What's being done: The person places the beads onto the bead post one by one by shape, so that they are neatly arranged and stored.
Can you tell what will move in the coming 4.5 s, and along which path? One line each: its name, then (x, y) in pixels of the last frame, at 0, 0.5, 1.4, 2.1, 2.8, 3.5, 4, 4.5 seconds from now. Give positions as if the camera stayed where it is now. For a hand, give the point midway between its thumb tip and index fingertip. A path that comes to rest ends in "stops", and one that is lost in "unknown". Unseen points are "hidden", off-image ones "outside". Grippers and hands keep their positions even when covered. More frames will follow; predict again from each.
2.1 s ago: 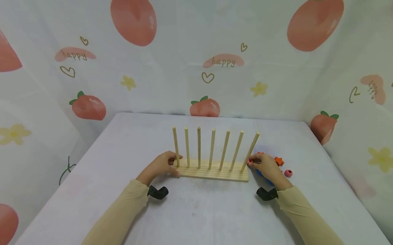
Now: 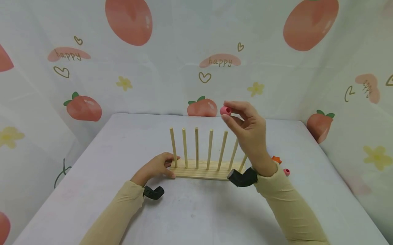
pink round bead: (225, 111) (197, 123) (196, 128) (197, 146) (197, 164) stops
right hand: (222, 110) (191, 123) (192, 126) (192, 145) (195, 163) (195, 165) (195, 164) (197, 133)

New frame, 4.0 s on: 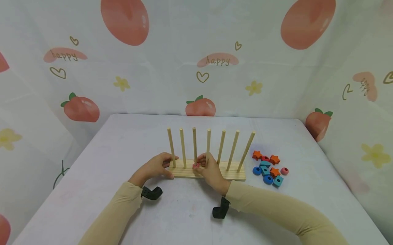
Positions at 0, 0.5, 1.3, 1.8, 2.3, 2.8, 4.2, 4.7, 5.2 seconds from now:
pink round bead: (284, 171) (284, 171) (284, 171) (284, 171) (284, 171) (284, 171) (285, 171) (284, 171) (283, 159)
right hand: (193, 164) (195, 133) (236, 115) (273, 133) (283, 155) (286, 170) (285, 172) (282, 172) (281, 159)

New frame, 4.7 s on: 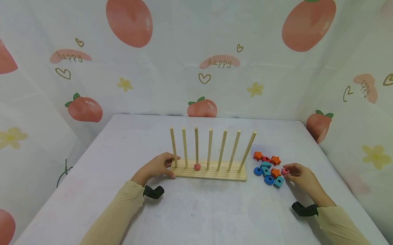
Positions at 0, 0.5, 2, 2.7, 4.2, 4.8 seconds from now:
pink round bead: (285, 171) (284, 159) (232, 119) (200, 122) (196, 140) (196, 159)
right hand: (283, 173) (282, 160) (227, 120) (195, 122) (192, 140) (193, 159)

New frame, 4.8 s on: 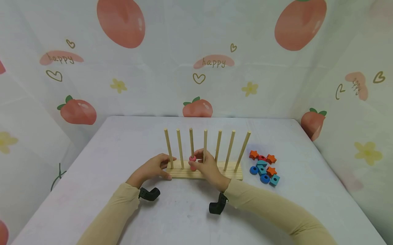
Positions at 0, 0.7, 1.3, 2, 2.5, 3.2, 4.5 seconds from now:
right hand: (189, 160) (189, 165) (190, 166) (189, 156) (190, 132) (212, 127) (273, 166)

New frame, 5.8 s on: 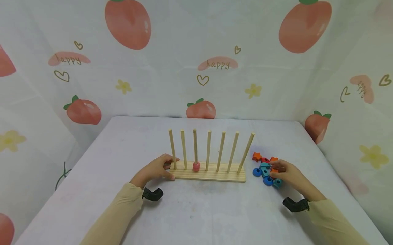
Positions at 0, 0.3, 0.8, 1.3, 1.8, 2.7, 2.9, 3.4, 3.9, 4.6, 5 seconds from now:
teal semicircle bead: (265, 165) (265, 165) (264, 164) (266, 163) (269, 148) (243, 116) (231, 117) (213, 124) (210, 128) (209, 133) (209, 143)
right hand: (268, 170) (265, 167) (264, 166) (268, 165) (267, 148) (242, 117) (230, 119) (212, 125) (209, 129) (208, 133) (206, 144)

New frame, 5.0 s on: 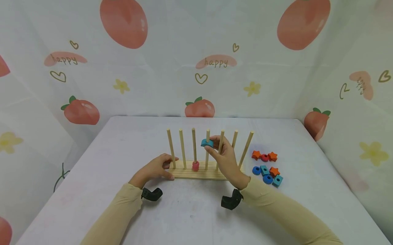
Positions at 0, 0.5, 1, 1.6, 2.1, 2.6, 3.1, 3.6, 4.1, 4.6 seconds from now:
teal semicircle bead: (208, 143) (207, 161) (207, 164) (206, 166) stops
right hand: (205, 144) (205, 161) (205, 166) (204, 167) (205, 167) (204, 167) (205, 168) (205, 168) (205, 159) (212, 134)

